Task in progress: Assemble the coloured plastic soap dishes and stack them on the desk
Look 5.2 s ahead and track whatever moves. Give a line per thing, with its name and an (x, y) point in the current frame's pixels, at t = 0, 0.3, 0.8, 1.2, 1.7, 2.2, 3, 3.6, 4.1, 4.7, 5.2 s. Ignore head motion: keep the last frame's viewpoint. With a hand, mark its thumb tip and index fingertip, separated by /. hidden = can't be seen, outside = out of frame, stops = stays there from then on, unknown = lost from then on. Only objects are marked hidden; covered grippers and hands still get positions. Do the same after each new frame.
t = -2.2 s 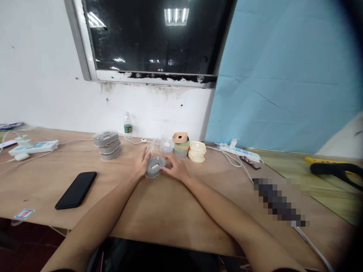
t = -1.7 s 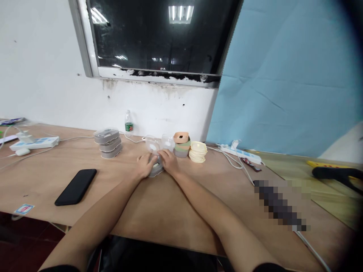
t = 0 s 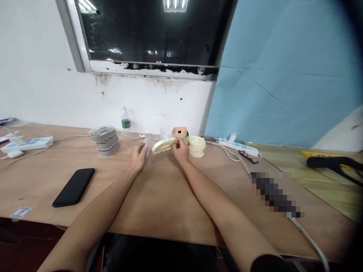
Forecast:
grey soap dish body: (148, 146) (153, 150) (158, 153) (160, 154) (159, 159) (171, 157) (173, 158) (176, 158) (180, 158) stops
grey soap dish body: (103, 134) (103, 134) (103, 134) (103, 134) (103, 134) (103, 135) (104, 135) (151, 150) (156, 161) (150, 165) (153, 164)
cream soap dish base: (163, 145) (210, 123) (197, 139) (195, 141) (197, 139) stops
clear soap dish lid: (103, 131) (103, 131) (103, 131) (103, 131) (103, 131) (103, 131) (103, 132) (150, 147) (156, 158) (149, 139) (146, 133)
left hand: (148, 147)/(148, 145) (154, 154)/(152, 149) (159, 160)/(158, 152) (160, 162)/(159, 152) (152, 150)/(155, 153) (116, 139)/(99, 132) (110, 141)/(95, 134) (147, 155)/(143, 144) (154, 168)/(153, 154) (144, 145)/(145, 140) (149, 150)/(147, 141)
right hand: (176, 144)/(176, 138) (205, 135)/(213, 132) (206, 140)/(216, 137) (200, 141)/(208, 136) (169, 152)/(166, 149) (187, 151)/(185, 148) (177, 152)/(178, 154) (173, 155)/(175, 154) (163, 164)/(164, 153) (154, 158)/(150, 148) (154, 147)/(149, 144)

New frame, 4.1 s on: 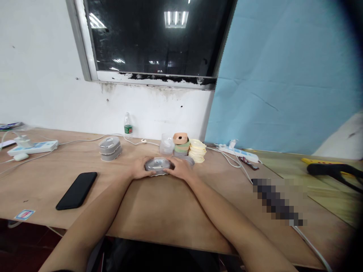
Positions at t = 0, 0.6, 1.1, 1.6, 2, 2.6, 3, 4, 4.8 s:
grey soap dish body: (158, 165) (151, 169) (155, 169) (159, 166) (158, 165) (155, 155) (150, 154) (159, 157) (160, 157)
cream soap dish base: hidden hidden hidden hidden hidden (164, 162) (175, 161) hidden (196, 142)
clear soap dish lid: (158, 162) (151, 144) (149, 138) (166, 141) stops
left hand: (155, 172)/(154, 158) (146, 150)/(146, 144) (151, 154)/(149, 146) (161, 170)/(158, 158) (159, 172)/(156, 157) (158, 163)/(155, 152) (154, 159)/(150, 148) (160, 166)/(155, 151) (161, 166)/(157, 152)
right hand: (164, 169)/(165, 157) (156, 162)/(152, 152) (156, 152)/(150, 148) (171, 142)/(168, 139) (170, 160)/(166, 157) (174, 160)/(171, 159) (186, 159)/(187, 160) unknown

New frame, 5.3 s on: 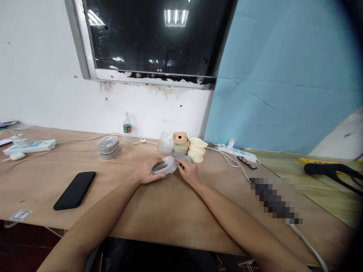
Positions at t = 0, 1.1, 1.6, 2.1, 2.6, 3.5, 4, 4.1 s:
grey soap dish body: (165, 166) (182, 161) stops
grey soap dish body: (108, 144) (112, 143) (112, 144) (113, 143) (123, 144) (134, 142) (155, 162) (154, 164)
grey soap dish body: (110, 154) (110, 154) (110, 154) (118, 152) (127, 151) (136, 150) (129, 152) (129, 152)
clear soap dish lid: (108, 141) (113, 140) (112, 141) (113, 140) (123, 141) (134, 139) (155, 159) (154, 161)
left hand: (164, 176)/(164, 161) (118, 148)/(103, 141) (117, 149)/(102, 140) (118, 149)/(103, 141) (125, 152)/(113, 142) (137, 151)/(127, 139) (152, 169)/(151, 155) (151, 167)/(149, 157)
right hand: (179, 164)/(175, 160) (193, 161)/(193, 165) (192, 162)/(193, 166) (194, 160)/(194, 164) (192, 160)/(194, 165) (181, 164)/(186, 170) (174, 168)/(175, 171) (174, 169)/(175, 172)

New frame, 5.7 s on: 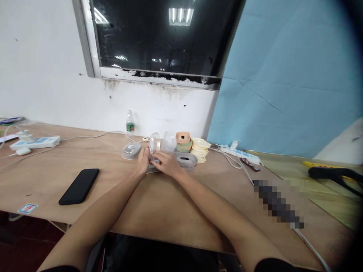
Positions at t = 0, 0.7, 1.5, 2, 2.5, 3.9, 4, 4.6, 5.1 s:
grey soap dish body: (153, 165) (157, 163) (163, 160) (189, 151) (186, 158) stops
cream soap dish base: hidden hidden (164, 171) (161, 166) (161, 166) (163, 159) (165, 160) (191, 149) (208, 137)
clear soap dish lid: (155, 144) (168, 141) stops
right hand: (153, 162)/(151, 159) (170, 138)/(169, 134) (177, 160)/(171, 151) (201, 152)/(201, 148) (196, 154)/(194, 155) (189, 162)/(200, 150) (187, 164)/(194, 152) (199, 156)/(199, 152) (213, 136)/(220, 134)

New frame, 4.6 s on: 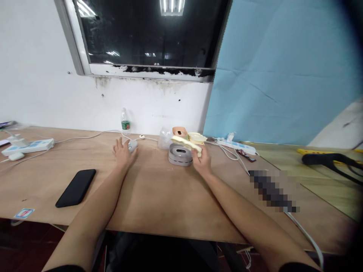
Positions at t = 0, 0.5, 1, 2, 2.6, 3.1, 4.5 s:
grey soap dish body: (131, 147) (133, 148) (134, 148) (148, 154) (147, 156) (151, 154) (150, 148)
cream soap dish base: (187, 143) (203, 131) (196, 135) stops
clear soap dish lid: (132, 144) (132, 145) (133, 146) (148, 151) (164, 158) (184, 142) (165, 135)
left hand: (138, 148)/(131, 140) (136, 153)/(127, 144) (137, 153)/(127, 144) (150, 158)/(147, 149) (152, 161)/(156, 153) (156, 156)/(154, 147) (152, 155)/(145, 146)
right hand: (195, 150)/(195, 146) (208, 129)/(215, 126) (201, 133)/(208, 132) (179, 161)/(177, 161) (177, 164)/(175, 155) (195, 150)/(196, 143) (174, 151)/(173, 147)

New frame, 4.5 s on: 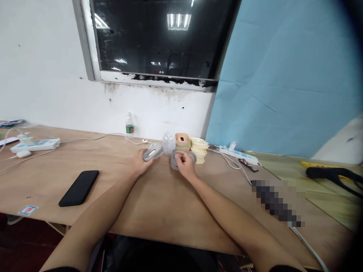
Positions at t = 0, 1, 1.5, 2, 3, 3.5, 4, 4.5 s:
grey soap dish body: (153, 153) (152, 150) (166, 162) (166, 162) (183, 153) stops
left hand: (154, 159)/(148, 150) (152, 157)/(150, 151) (164, 173)/(163, 161) (164, 172)/(162, 160) (176, 161)/(171, 153) (178, 169)/(172, 155) (177, 175)/(171, 167) (177, 175)/(172, 168)
right hand: (176, 156)/(175, 152) (204, 146)/(205, 149) unknown

